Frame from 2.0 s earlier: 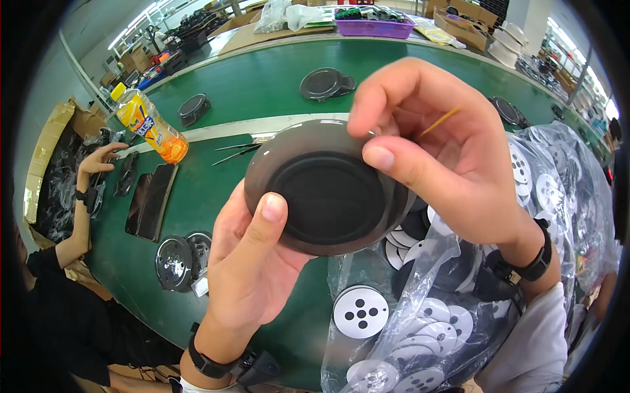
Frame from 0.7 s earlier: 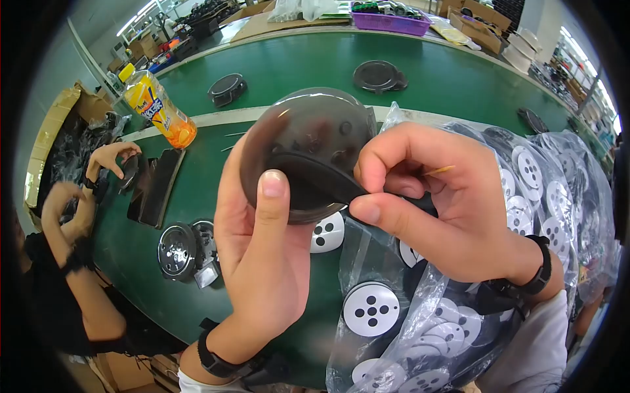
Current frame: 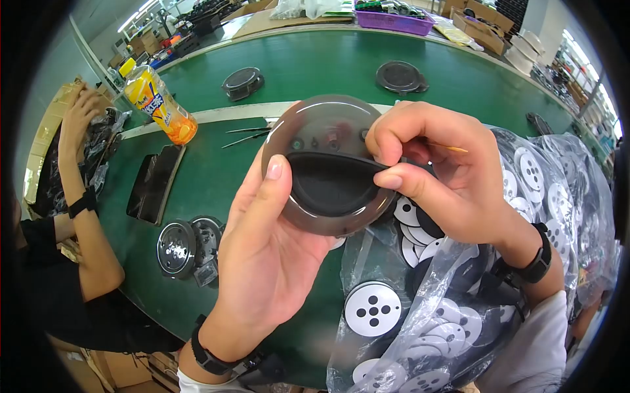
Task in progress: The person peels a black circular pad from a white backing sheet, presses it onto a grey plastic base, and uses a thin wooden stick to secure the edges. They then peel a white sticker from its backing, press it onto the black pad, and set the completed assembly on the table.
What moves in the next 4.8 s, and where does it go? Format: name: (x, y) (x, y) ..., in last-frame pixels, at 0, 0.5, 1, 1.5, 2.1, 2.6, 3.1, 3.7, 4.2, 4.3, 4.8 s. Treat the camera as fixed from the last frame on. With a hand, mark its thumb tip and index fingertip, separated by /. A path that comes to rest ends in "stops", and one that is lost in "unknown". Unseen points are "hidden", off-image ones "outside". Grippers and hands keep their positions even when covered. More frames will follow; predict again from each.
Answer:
grey translucent plastic base: (330, 164) (329, 162) (335, 162) (326, 187) (352, 185) (382, 220) (362, 220) (339, 127) (433, 83) stops
black round pad: (333, 183) (332, 175) (344, 168) (336, 192) (362, 202) (399, 240) (375, 236) (342, 129) (437, 80) stops
thin wooden stick: (451, 148) (457, 142) (453, 139) (441, 156) (433, 112) (462, 146) (415, 154) (427, 86) (456, 29) hidden hidden
grey translucent plastic base: (176, 249) (176, 249) (176, 249) (176, 249) (176, 249) (176, 249) (176, 249) (176, 249) (176, 249) (172, 249) (162, 249)
left hand: (268, 151)/(310, 121) (284, 161)/(300, 114) (299, 174)/(297, 114) (334, 187)/(319, 141) (337, 193)/(327, 140) (389, 245)/(379, 178) (389, 232)/(373, 189) (277, 148)/(270, 109) (205, 129)/(206, 109) (187, 130)/(187, 112) (170, 229)/(158, 217)
right hand: (386, 181)/(393, 163) (387, 175)/(402, 162) (389, 156)/(410, 151) (380, 175)/(402, 174) (419, 118)/(378, 121) (404, 191)/(401, 174) (366, 170)/(370, 176) (412, 97)/(418, 115) (483, 34)/(462, 31) (475, 32)/(449, 32) (462, 54)/(440, 65)

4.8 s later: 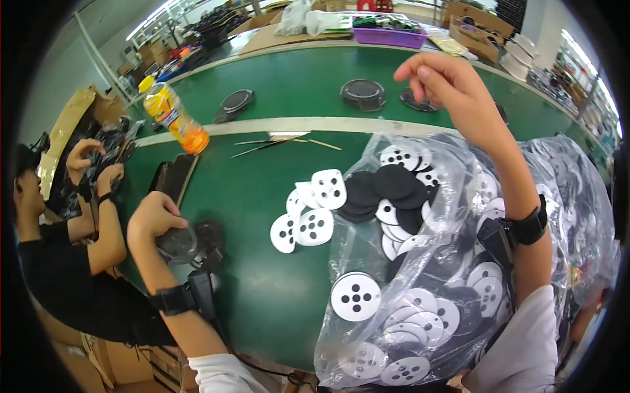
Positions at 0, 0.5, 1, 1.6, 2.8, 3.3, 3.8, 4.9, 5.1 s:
thin wooden stick: hidden hidden (379, 136) hidden (374, 159) (366, 170) (367, 177) (351, 205) (339, 230)
grey translucent plastic base: (177, 243) (318, 172) (301, 171) (270, 175) (319, 232) (323, 232) (325, 217) (336, 244) (329, 255)
black round pad: (355, 297) (355, 297) (355, 297) (354, 296) (311, 194) (312, 201) (312, 214) (328, 221) (325, 210)
white backing sheet with holes: (355, 297) (355, 297) (355, 297) (354, 296) (312, 196) (312, 204) (313, 219) (324, 229) (324, 236)
left hand: (184, 227)/(174, 216) (272, 152)/(284, 144) (266, 154)/(278, 143) (238, 148)/(252, 142) (306, 207)/(317, 192) (310, 216)/(313, 195) (314, 217)/(318, 190) (331, 238)/(334, 211) (324, 240)/(326, 216)
right hand: (423, 75)/(406, 85) (378, 129)/(371, 142) (376, 146)/(375, 156) (374, 303)/(352, 271) (388, 155)/(371, 159) (393, 166)/(368, 161) (397, 170)/(366, 171) (355, 212)/(368, 207) (342, 226)/(356, 216)

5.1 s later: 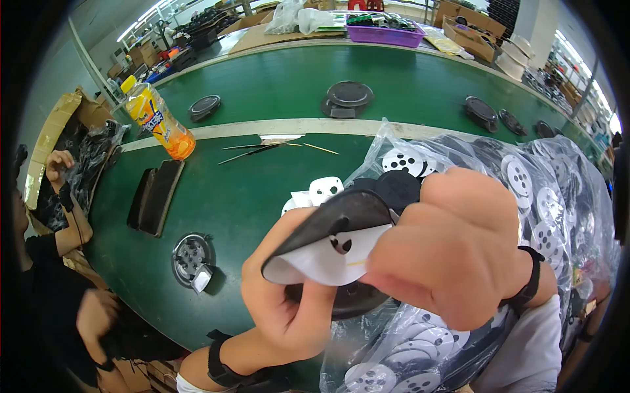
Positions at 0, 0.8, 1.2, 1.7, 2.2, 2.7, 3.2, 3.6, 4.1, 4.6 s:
thin wooden stick: (356, 262) hidden hidden (407, 142) (414, 170) (422, 204) (419, 207) (467, 150) (446, 144) (403, 188)
grey translucent plastic base: (340, 285) (336, 229) (284, 218) (347, 264) (341, 294) (328, 287) (352, 290) (329, 256) (310, 198) (304, 218)
black round pad: (330, 228) (288, 193) (247, 174) (354, 211) (435, 115) (379, 259) (355, 251) (390, 193) (392, 190) (355, 224)
white backing sheet with holes: (330, 259) (316, 262) (407, 198) (407, 198) (407, 198) hidden hidden hidden hidden hidden
black round pad: hidden (337, 181) (292, 182) (309, 230) (364, 312) (373, 294) stops
white backing sheet with holes: hidden (342, 181) (296, 182) (307, 232) (364, 312) (373, 294) stops
left hand: (331, 266)/(332, 238) (232, 185)/(288, 178) (202, 167)/(244, 151) (310, 200)/(339, 188) (366, 316)/(353, 296) (340, 252)/(341, 243) (313, 227)/(349, 216) (287, 238)/(306, 171) (256, 185)/(274, 139) (352, 256)/(287, 159)
right hand: (357, 254)/(381, 247) (404, 276)/(377, 255) (447, 151)/(433, 125) (383, 192)/(391, 173) (479, 77)/(474, 106) (397, 258)/(380, 226) (383, 340)/(379, 259) (423, 292)/(400, 167) (429, 198)/(369, 152) (375, 318)/(341, 199)

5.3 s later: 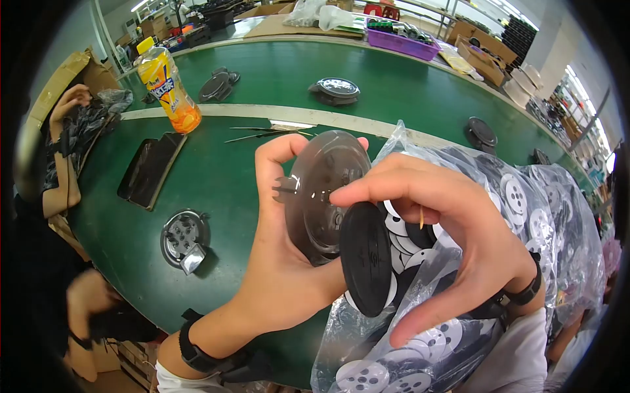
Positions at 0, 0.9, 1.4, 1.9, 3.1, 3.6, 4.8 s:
thin wooden stick: (421, 216) hidden hidden (435, 248) (433, 242) (426, 257) hidden
grey translucent plastic base: (328, 196) (313, 198) (319, 209) (323, 213) (333, 214) (337, 207) (408, 174)
black round pad: (365, 257) (400, 182) (368, 207) (364, 210) (359, 218) (351, 214) (405, 172)
left hand: (398, 258)/(315, 129) (211, 164)/(315, 118) (253, 159)/(331, 128) (252, 163)/(335, 132) (252, 183)/(347, 133) (281, 178)/(332, 127) (344, 183)/(334, 132)
right hand: (392, 332)/(351, 197) (417, 227)/(393, 163) (395, 255)/(365, 209) (386, 262)/(363, 211) (386, 251)/(363, 211) (378, 257)/(358, 215) (426, 128)/(431, 156)

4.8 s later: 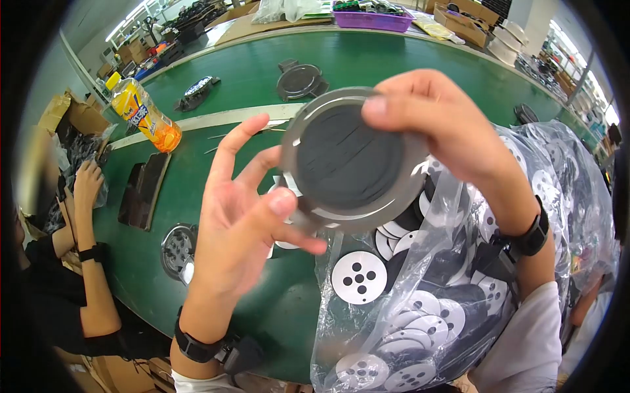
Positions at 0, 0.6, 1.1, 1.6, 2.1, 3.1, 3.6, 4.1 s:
thin wooden stick: hidden hidden hidden hidden (415, 122) (355, 167) (354, 170) (342, 201)
grey translucent plastic base: (352, 159) (464, 56) stops
grey translucent plastic base: (180, 251) (180, 251) (190, 237) (207, 205) (311, 233) (312, 238) (317, 227) (326, 233)
black round pad: (348, 157) (464, 54) stops
black round pad: (359, 277) (359, 277) (357, 280) (352, 275) (313, 188) (276, 204) (286, 209) (309, 215)
white backing sheet with holes: (359, 277) (359, 277) (357, 280) (352, 275) (313, 188) (276, 206) (286, 212) (308, 226)
left hand: (272, 183)/(278, 128) (200, 231)/(184, 189) (194, 238)/(197, 221) (173, 195)/(187, 190) (256, 199)/(284, 186) (272, 225)/(275, 204) (290, 220)/(291, 200) (315, 231)/(320, 209)
right hand: (365, 102)/(385, 133) (419, 65)/(415, 65) (370, 288)/(373, 263) (372, 274)/(362, 248) (349, 158)/(353, 165) (391, 154)/(365, 152) (379, 159)/(366, 160) (351, 200)/(366, 182)

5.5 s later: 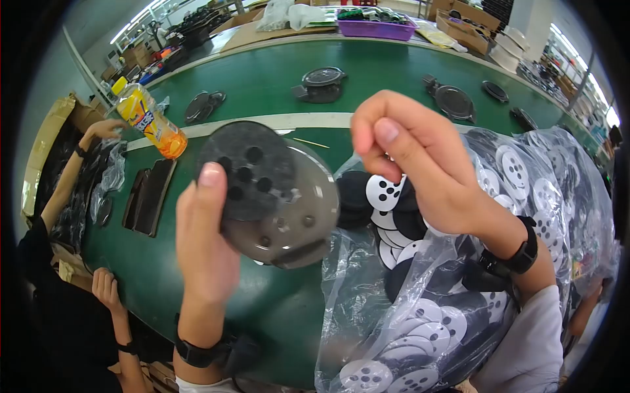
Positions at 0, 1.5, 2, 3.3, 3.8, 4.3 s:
thin wooden stick: hidden (391, 182) hidden hidden (359, 242) (363, 239)
grey translucent plastic base: (285, 204) (310, 243) (289, 249) (306, 277) (298, 269) (281, 267)
black round pad: (246, 172) (319, 240) (322, 237) (316, 259) stops
left hand: (202, 171)/(244, 153) (329, 239)/(309, 171) (324, 242)/(290, 175) (243, 173)/(323, 194) (220, 175)/(314, 182) (232, 231)/(306, 171)
right hand: (379, 135)/(368, 150) (352, 226)/(349, 201) (344, 296)/(310, 230) (343, 299)/(313, 258) (333, 303)/(302, 265) (325, 307)/(296, 266)

